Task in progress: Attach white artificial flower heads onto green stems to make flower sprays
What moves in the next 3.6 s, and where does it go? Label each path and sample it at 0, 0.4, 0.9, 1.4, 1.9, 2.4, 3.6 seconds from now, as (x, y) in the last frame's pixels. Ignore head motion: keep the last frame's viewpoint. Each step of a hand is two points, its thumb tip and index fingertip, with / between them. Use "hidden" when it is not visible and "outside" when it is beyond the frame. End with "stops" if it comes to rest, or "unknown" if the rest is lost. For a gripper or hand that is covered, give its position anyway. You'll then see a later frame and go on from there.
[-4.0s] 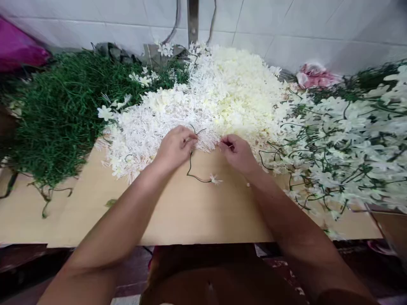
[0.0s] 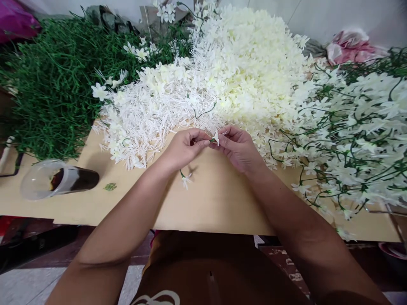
green stem with a white flower: (182, 166) (180, 165) (182, 167) (182, 168) (182, 169) (183, 166) (197, 138)
white flower head: (216, 137) (215, 138) (211, 141) (208, 143) (205, 143) (211, 139) (232, 131)
left hand: (211, 143)/(213, 144) (212, 142)/(210, 144) (210, 141)/(206, 146) (208, 143)/(203, 149) (207, 145)/(200, 150) (211, 141)/(207, 149) (204, 134)/(210, 134)
right hand: (217, 136)/(220, 135) (217, 138)/(219, 136) (208, 144)/(214, 140) (203, 148)/(211, 144) (200, 149)/(211, 145) (209, 139)/(213, 138) (230, 127)/(237, 129)

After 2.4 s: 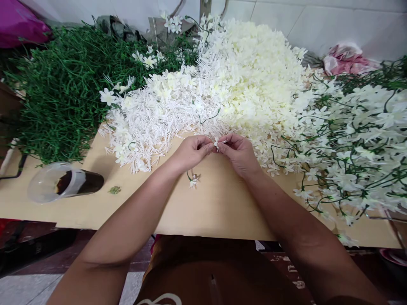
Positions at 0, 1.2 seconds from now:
green stem with a white flower: (188, 170) (204, 143)
white flower head: (216, 144) (237, 137)
left hand: (216, 146)/(212, 153) (211, 140)/(216, 139)
right hand: (215, 145)/(218, 143) (236, 134)/(241, 135)

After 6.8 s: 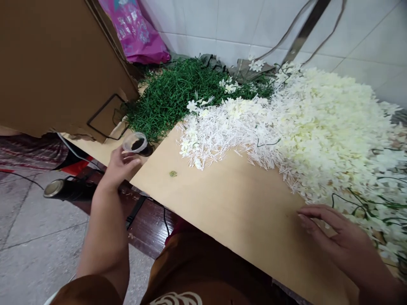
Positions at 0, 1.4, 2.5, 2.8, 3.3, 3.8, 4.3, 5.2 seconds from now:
thin bent green stem: (268, 144) (255, 162) (254, 183) (253, 183) (251, 183) (253, 180) (254, 180) (247, 181)
white flower head: hidden hidden (274, 143) (289, 138) (288, 142) (261, 153) (258, 157) (294, 144)
left hand: (139, 158)/(128, 147) (263, 153)/(255, 158) (269, 171)/(260, 175) (270, 171)/(259, 177) (263, 168)/(260, 168) (265, 160)/(254, 160) (258, 156)/(250, 161) (250, 159)/(251, 160)
right hand: (302, 217)/(299, 214) (259, 173)/(253, 179) (276, 147)/(271, 145) (289, 138)/(291, 139) (283, 141)/(289, 141) (260, 157)/(262, 152) (266, 155)/(263, 159) (294, 145)/(296, 146)

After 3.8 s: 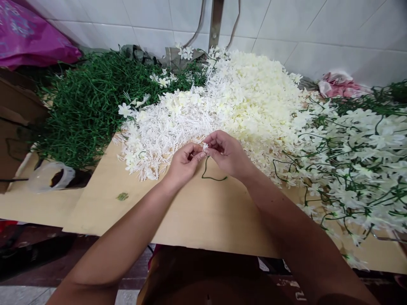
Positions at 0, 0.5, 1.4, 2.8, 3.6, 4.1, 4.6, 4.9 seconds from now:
white flower head: (205, 147) (203, 151) (231, 129) (242, 124) (212, 143) (211, 144) (210, 142) (210, 140)
left hand: (209, 152)/(202, 155) (201, 152)/(197, 158) (201, 154)/(203, 154) (217, 115)/(218, 116) (215, 142)/(210, 139) (212, 142)/(209, 141) (217, 141)/(208, 143) (217, 139)/(208, 140)
right hand: (205, 151)/(206, 145) (212, 147)/(210, 152) (232, 130)/(233, 131) (241, 125)/(243, 126) (217, 143)/(217, 145) (215, 143)/(214, 146) (208, 143)/(211, 142) (209, 140)/(212, 139)

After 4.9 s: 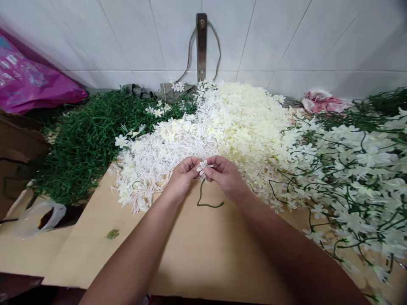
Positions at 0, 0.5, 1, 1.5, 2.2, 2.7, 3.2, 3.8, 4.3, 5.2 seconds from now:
thin bent green stem: (200, 203) (200, 203) (200, 203) (200, 203) (192, 194) (192, 200) (189, 202) (192, 201) (193, 203) (197, 198)
white flower head: (203, 168) (205, 171) (202, 169) (212, 166) (210, 183) (215, 177) (217, 175) (218, 174) (215, 180) (220, 174)
left hand: (209, 167)/(201, 167) (209, 168)/(202, 170) (209, 169)/(201, 172) (210, 174)/(200, 177) (201, 171)/(204, 168) (209, 175)/(211, 174) (200, 179)/(211, 173) (212, 177)/(215, 178) (206, 178)/(216, 173) (214, 178)/(213, 183)
right hand: (201, 168)/(205, 166) (203, 171)/(203, 173) (197, 172)/(205, 170) (207, 165)/(214, 166) (212, 184)/(216, 179) (217, 179)/(220, 176) (218, 178)/(222, 175) (219, 177)/(222, 175) (211, 181)/(217, 180) (219, 175)/(221, 174)

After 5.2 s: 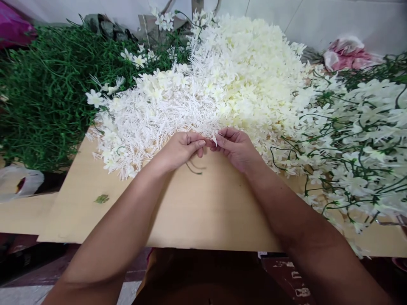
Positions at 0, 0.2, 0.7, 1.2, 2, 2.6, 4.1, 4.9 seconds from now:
thin bent green stem: (188, 164) (176, 168) (176, 169) (177, 170) (184, 169) (185, 170) (182, 169) (187, 171)
white flower head: (215, 138) (213, 138) (212, 142) (209, 141) (209, 143) (206, 141) (212, 145) (210, 145)
left hand: (208, 144)/(207, 150) (211, 140)/(206, 151) (209, 144)/(205, 156) (209, 143)/(204, 155) (212, 141)/(202, 151) (208, 143)/(202, 152) (218, 139)/(204, 152) (216, 142)/(204, 153)
right hand: (214, 138)/(216, 139) (213, 139)/(215, 140) (211, 142)/(215, 143) (208, 141)/(215, 144) (205, 145)/(215, 146) (205, 143)/(213, 146) (210, 148)/(214, 145) (203, 150)/(216, 147)

